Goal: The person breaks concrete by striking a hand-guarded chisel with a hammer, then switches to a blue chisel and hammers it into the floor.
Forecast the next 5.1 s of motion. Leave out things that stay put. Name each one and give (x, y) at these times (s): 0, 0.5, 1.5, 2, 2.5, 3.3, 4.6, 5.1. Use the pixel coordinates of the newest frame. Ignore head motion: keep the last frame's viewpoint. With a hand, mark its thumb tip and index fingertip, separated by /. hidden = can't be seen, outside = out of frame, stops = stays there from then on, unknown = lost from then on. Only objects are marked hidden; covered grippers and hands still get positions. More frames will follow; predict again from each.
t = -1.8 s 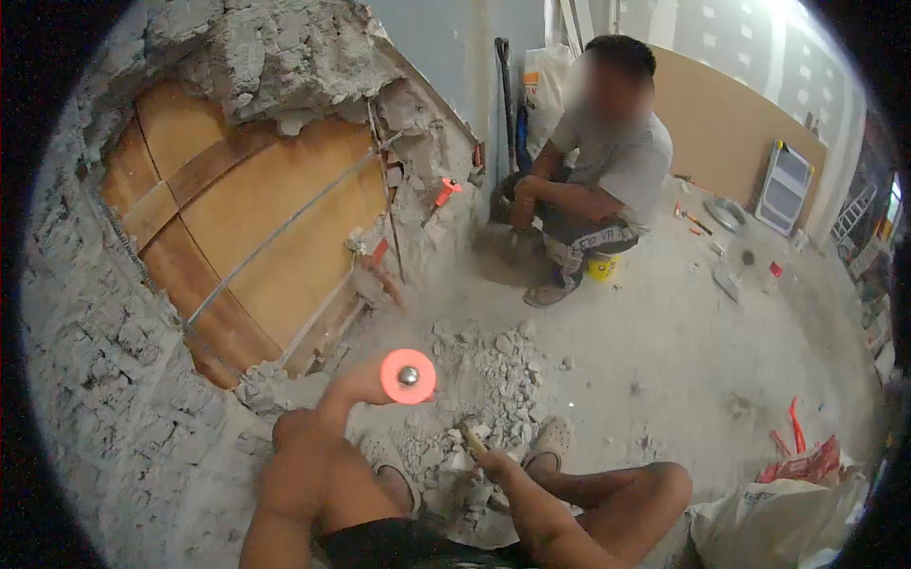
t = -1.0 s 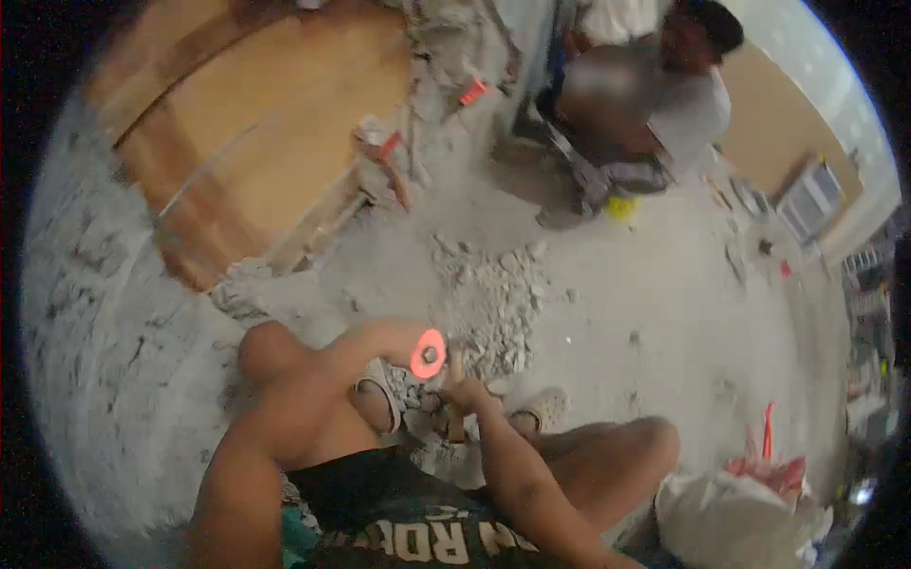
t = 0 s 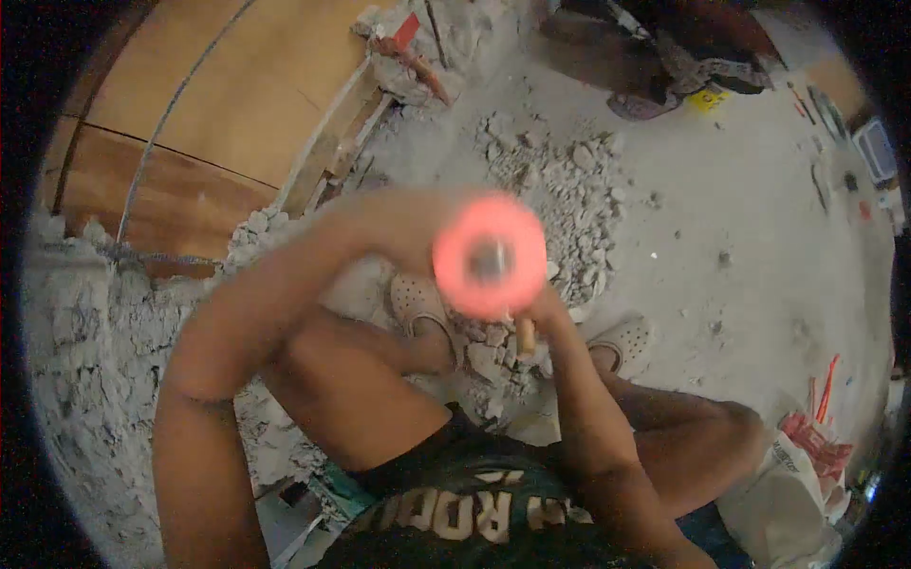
chisel with orange-pink hand guard: (488, 257) (409, 176) (447, 189) (444, 167) (442, 162) (447, 167) (438, 169) (450, 172)
claw hammer with wooden handle: (525, 330) (509, 251) (500, 243) (545, 171) (502, 197) (573, 155) (484, 217) (549, 185)
left hand: (476, 294)/(519, 248) (426, 178)/(424, 169) (451, 191)/(448, 184) (450, 170)/(448, 161) (448, 168)/(446, 157) (449, 172)/(446, 163) (439, 178)/(438, 165) (452, 174)/(450, 166)
right hand: (510, 287)/(515, 296) (506, 268)/(511, 268) (504, 253)/(499, 272) (501, 198)/(504, 201) (475, 232)/(478, 236) (532, 169)/(528, 170) (471, 235)/(477, 240) (516, 207)/(520, 207)

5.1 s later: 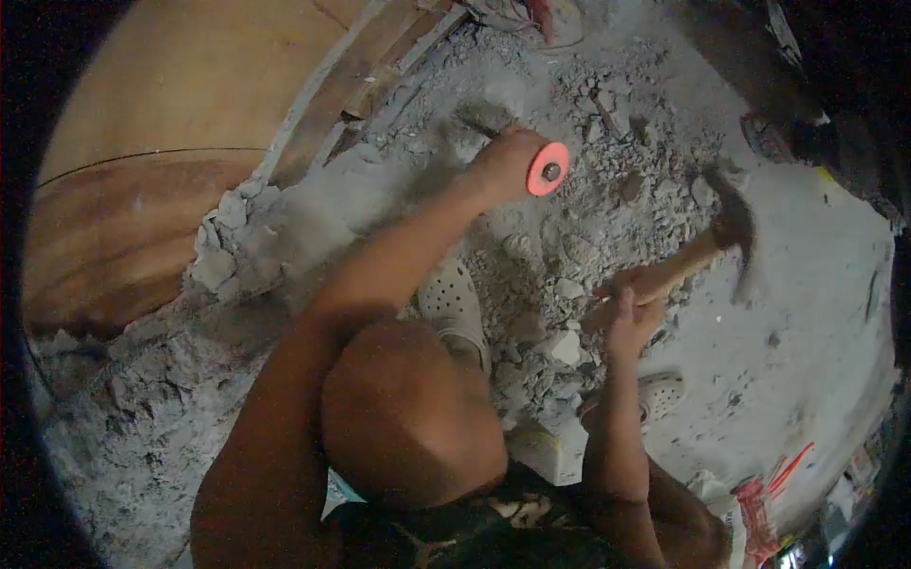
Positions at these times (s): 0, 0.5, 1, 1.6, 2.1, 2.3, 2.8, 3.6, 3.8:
chisel with orange-pink hand guard: (544, 168) (516, 132) (520, 137) (493, 98) (495, 90) (508, 108) (516, 126) (520, 144) (516, 131)
claw hammer with wooden handle: (680, 266) (719, 350) (790, 321) (552, 187) (610, 187) (655, 192) (615, 230) (754, 291) (613, 246)
left hand: (546, 173)/(545, 157) (528, 145)/(524, 117) (527, 139)/(522, 118) (511, 108)/(502, 85) (508, 98)/(502, 78) (516, 110)/(508, 89) (522, 129)/(521, 103) (524, 158)/(527, 124) (532, 147)/(530, 109)
right hand: (627, 276)/(631, 271) (673, 340)/(630, 287) (769, 356)/(722, 284) (527, 222)/(521, 256) (574, 208)/(549, 227) (650, 235)/(616, 239) (590, 258)/(567, 259) (736, 312)/(693, 269) (597, 264)/(565, 262)

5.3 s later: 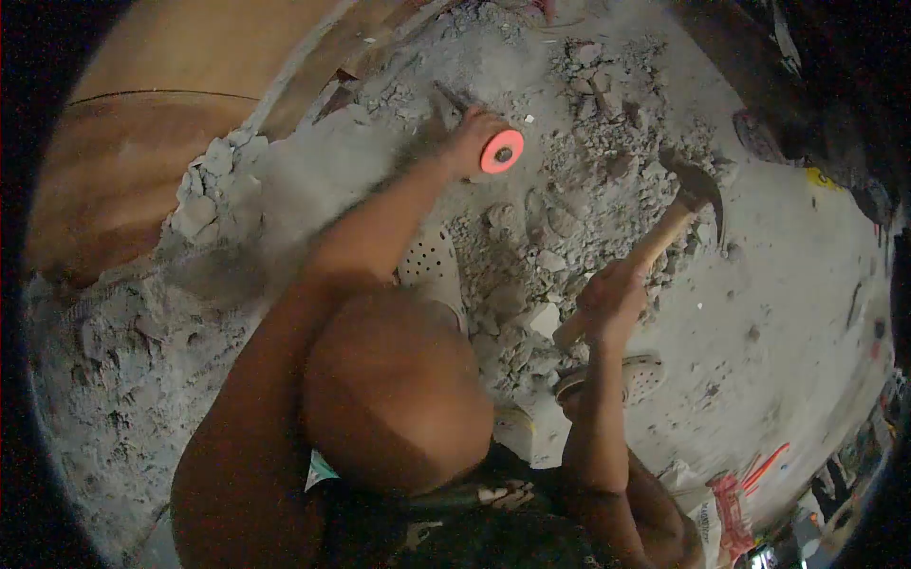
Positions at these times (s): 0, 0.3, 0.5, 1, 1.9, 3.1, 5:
chisel with orange-pink hand guard: (498, 149) (508, 158) (481, 115) (502, 138) (534, 189) (563, 149) (544, 151)
claw hammer with wooden handle: (655, 245) (651, 235) (654, 237) (644, 230) (616, 251) (579, 234) (568, 240)
left hand: (509, 153)/(514, 129) (511, 164)/(515, 140) (486, 132)/(491, 107) (504, 138)/(507, 122) (536, 195)/(540, 182) (564, 157)/(566, 141) (548, 157)/(552, 127)
right hand: (643, 264)/(608, 271) (643, 257)/(608, 263) (647, 255)/(610, 270) (636, 250)/(603, 260) (612, 261)/(590, 282) (586, 250)/(561, 262) (569, 255)/(540, 272)

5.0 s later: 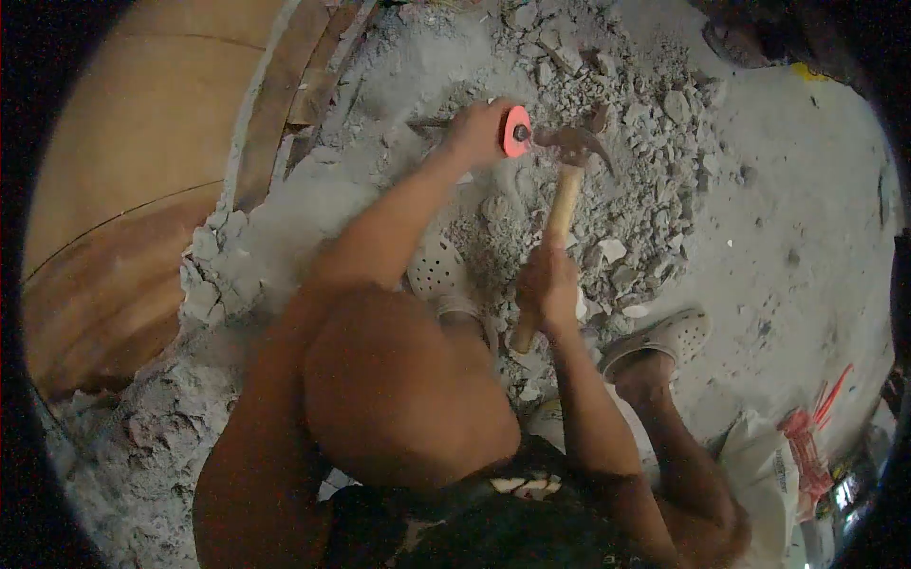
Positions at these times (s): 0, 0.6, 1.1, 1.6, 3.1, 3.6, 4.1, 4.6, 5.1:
chisel with orange-pink hand guard: (512, 131) (507, 110) (503, 100) (516, 108) (518, 114) (521, 116) (506, 131) (486, 146) (515, 207)
claw hammer with wooden handle: (561, 216) (724, 254) (787, 306) (716, 218) (572, 206) (742, 253) (682, 185) (672, 216) (666, 219)
left hand: (519, 135)/(512, 103) (509, 119)/(505, 100) (507, 107)/(499, 91) (515, 115)/(508, 97) (528, 124)/(508, 103) (525, 121)/(509, 99) (521, 139)/(519, 125) (506, 155)/(497, 131) (521, 212)/(529, 189)
right hand: (566, 232)/(541, 258) (720, 269)/(674, 235) (813, 355)/(786, 290) (711, 234)/(676, 220) (600, 219)/(565, 227) (740, 253)/(712, 219) (659, 198)/(651, 227) (650, 224)/(652, 241) (645, 222)/(645, 234)

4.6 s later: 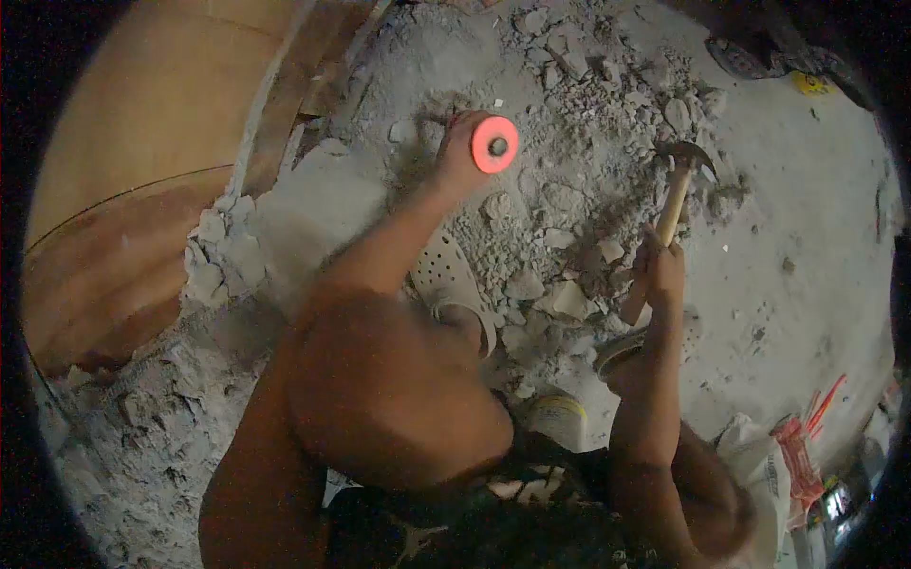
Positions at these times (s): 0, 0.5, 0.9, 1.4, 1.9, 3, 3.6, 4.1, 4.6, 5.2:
chisel with orange-pink hand guard: (492, 144) (518, 203) (534, 223) (548, 110) (561, 89) (569, 109) (568, 117) (565, 113) (563, 110) (518, 193)
claw hammer with wooden handle: (669, 218) (663, 220) (662, 222) (700, 215) (632, 195) (605, 201) (605, 209) (588, 207) (738, 259) (658, 219)
left hand: (511, 153)/(504, 129) (524, 208)/(532, 187) (536, 227)/(539, 209) (555, 118)/(549, 100) (564, 95)/(560, 79) (562, 116)/(554, 87) (571, 127)/(556, 99) (572, 125)/(558, 94) (569, 117)/(554, 92) (510, 200)/(516, 184)
right hand: (648, 225)/(649, 241) (643, 223)/(643, 235) (641, 225)/(641, 235) (670, 211)/(673, 215) (597, 219)/(605, 214) (583, 215)/(586, 214) (582, 225)/(585, 222) (561, 234)/(560, 223) (680, 229)/(686, 225) (636, 231)/(637, 230)

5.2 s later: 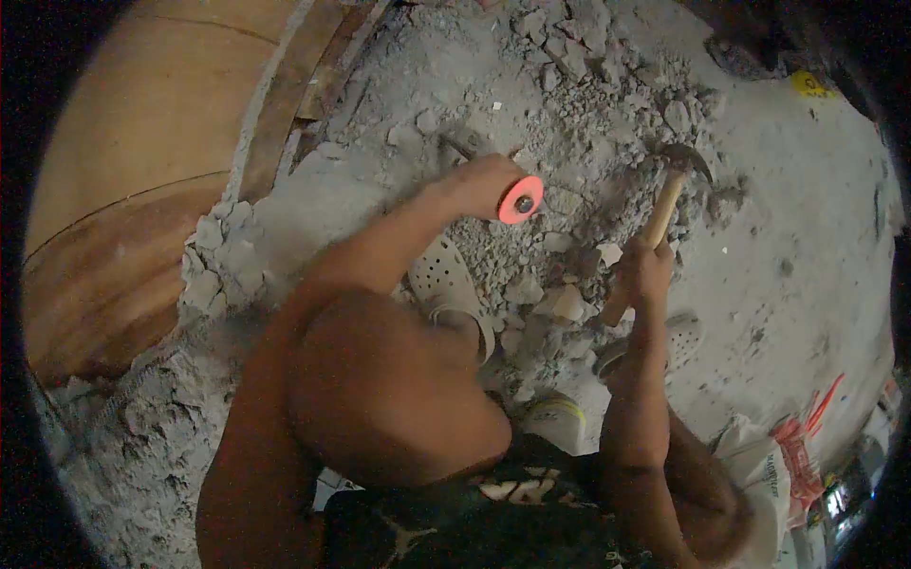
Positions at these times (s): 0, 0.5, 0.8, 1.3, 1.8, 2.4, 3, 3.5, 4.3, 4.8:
chisel with orange-pink hand guard: (517, 198) (521, 211) (536, 156) (520, 106) (525, 76) (524, 74) (529, 61) (531, 68) (539, 70) (542, 73)
claw hammer with wooden handle: (658, 223) (659, 225) (659, 226) (786, 327) (814, 282) (831, 288) (835, 277) (678, 178) (854, 307) (718, 205)
left hand: (510, 205)/(515, 189) (524, 223)/(531, 201) (543, 159)/(547, 141) (533, 118)/(531, 86) (534, 86)/(529, 66) (533, 82)/(525, 62) (534, 69)/(530, 49) (537, 70)/(533, 54) (545, 80)/(539, 61) (544, 81)/(540, 67)
right hand: (636, 235)/(636, 234) (638, 239)/(638, 240) (638, 239)/(639, 240) (719, 268)/(723, 269) (764, 276)/(765, 264) (759, 272)/(778, 242) (767, 264)/(768, 239) (633, 213)/(635, 212) (830, 275)/(825, 268) (665, 234)/(664, 235)

